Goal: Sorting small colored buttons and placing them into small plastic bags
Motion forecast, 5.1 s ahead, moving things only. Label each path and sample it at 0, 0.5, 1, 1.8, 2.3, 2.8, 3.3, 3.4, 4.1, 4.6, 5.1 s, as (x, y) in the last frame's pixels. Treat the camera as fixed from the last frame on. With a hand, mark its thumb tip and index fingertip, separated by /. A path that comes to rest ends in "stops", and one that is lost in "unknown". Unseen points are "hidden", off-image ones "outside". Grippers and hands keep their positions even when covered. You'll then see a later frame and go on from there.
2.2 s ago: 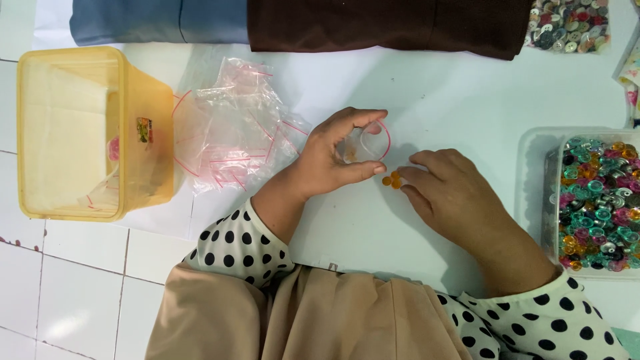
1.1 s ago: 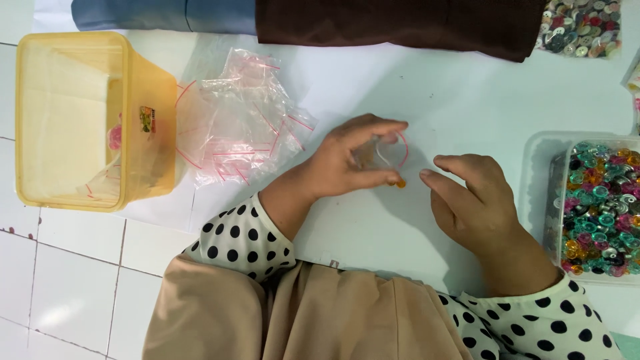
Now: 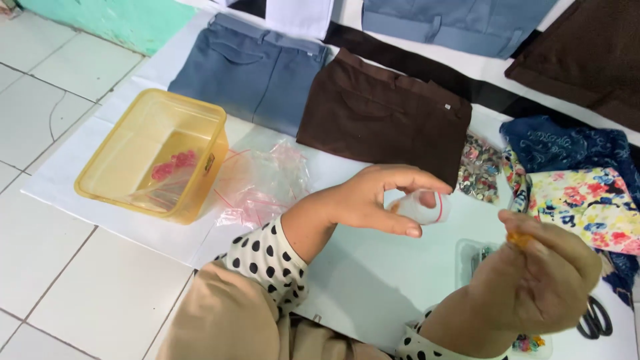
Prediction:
small clear zip bag with red seal: (420, 207) (420, 217) (400, 181) (461, 179) (452, 178) (450, 173) (449, 170) (449, 168) (448, 170) (443, 174) (437, 181)
bunch of orange buttons: (518, 240) (431, 224) (382, 215) (440, 201) (437, 192) (434, 197) (433, 193) (432, 193) (431, 192) (427, 198) (425, 195)
left hand: (417, 233)/(445, 191) (422, 244)/(446, 204) (419, 190)/(409, 167) (428, 202)/(431, 189) (429, 200)/(432, 181) (428, 196)/(433, 191) (430, 194)/(431, 186) (428, 194)/(429, 185) (422, 189)/(426, 177) (417, 183)/(424, 180) (412, 175)/(411, 176)
right hand: (520, 237)/(530, 239) (454, 224)/(449, 223) (414, 224)/(439, 191) (461, 194)/(466, 183) (438, 200)/(448, 178) (447, 196)/(455, 178) (437, 198)/(449, 181) (438, 194)/(449, 176) (432, 199)/(446, 174) (445, 191)/(453, 184) (447, 186)/(448, 182)

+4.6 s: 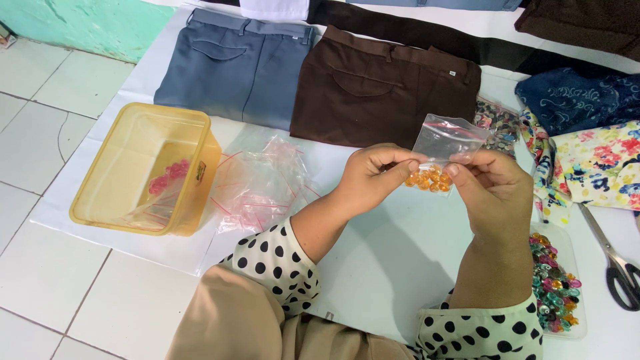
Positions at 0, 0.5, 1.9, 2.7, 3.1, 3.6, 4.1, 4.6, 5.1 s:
small clear zip bag with red seal: (444, 150) (437, 160) (427, 168) (423, 169) (423, 174) (434, 159) (436, 147) (446, 151) (444, 152)
bunch of orange buttons: (429, 179) (426, 176) (416, 182) (412, 182) (410, 187) (404, 170) (406, 160) (417, 170) (415, 169)
left hand: (416, 164)/(424, 159) (410, 156)/(409, 157) (411, 159)/(421, 154) (409, 155)/(407, 162) (413, 161)/(410, 170) (420, 184)/(421, 163) (411, 164)/(409, 149) (409, 170)/(421, 146) (408, 167)/(420, 147)
right hand: (448, 169)/(457, 160) (450, 163)/(450, 158) (448, 168)/(452, 164) (450, 163)/(453, 160) (450, 170)/(453, 167) (467, 159)/(471, 158) (474, 149)/(478, 151) (487, 153)/(492, 154) (486, 153)/(492, 155)

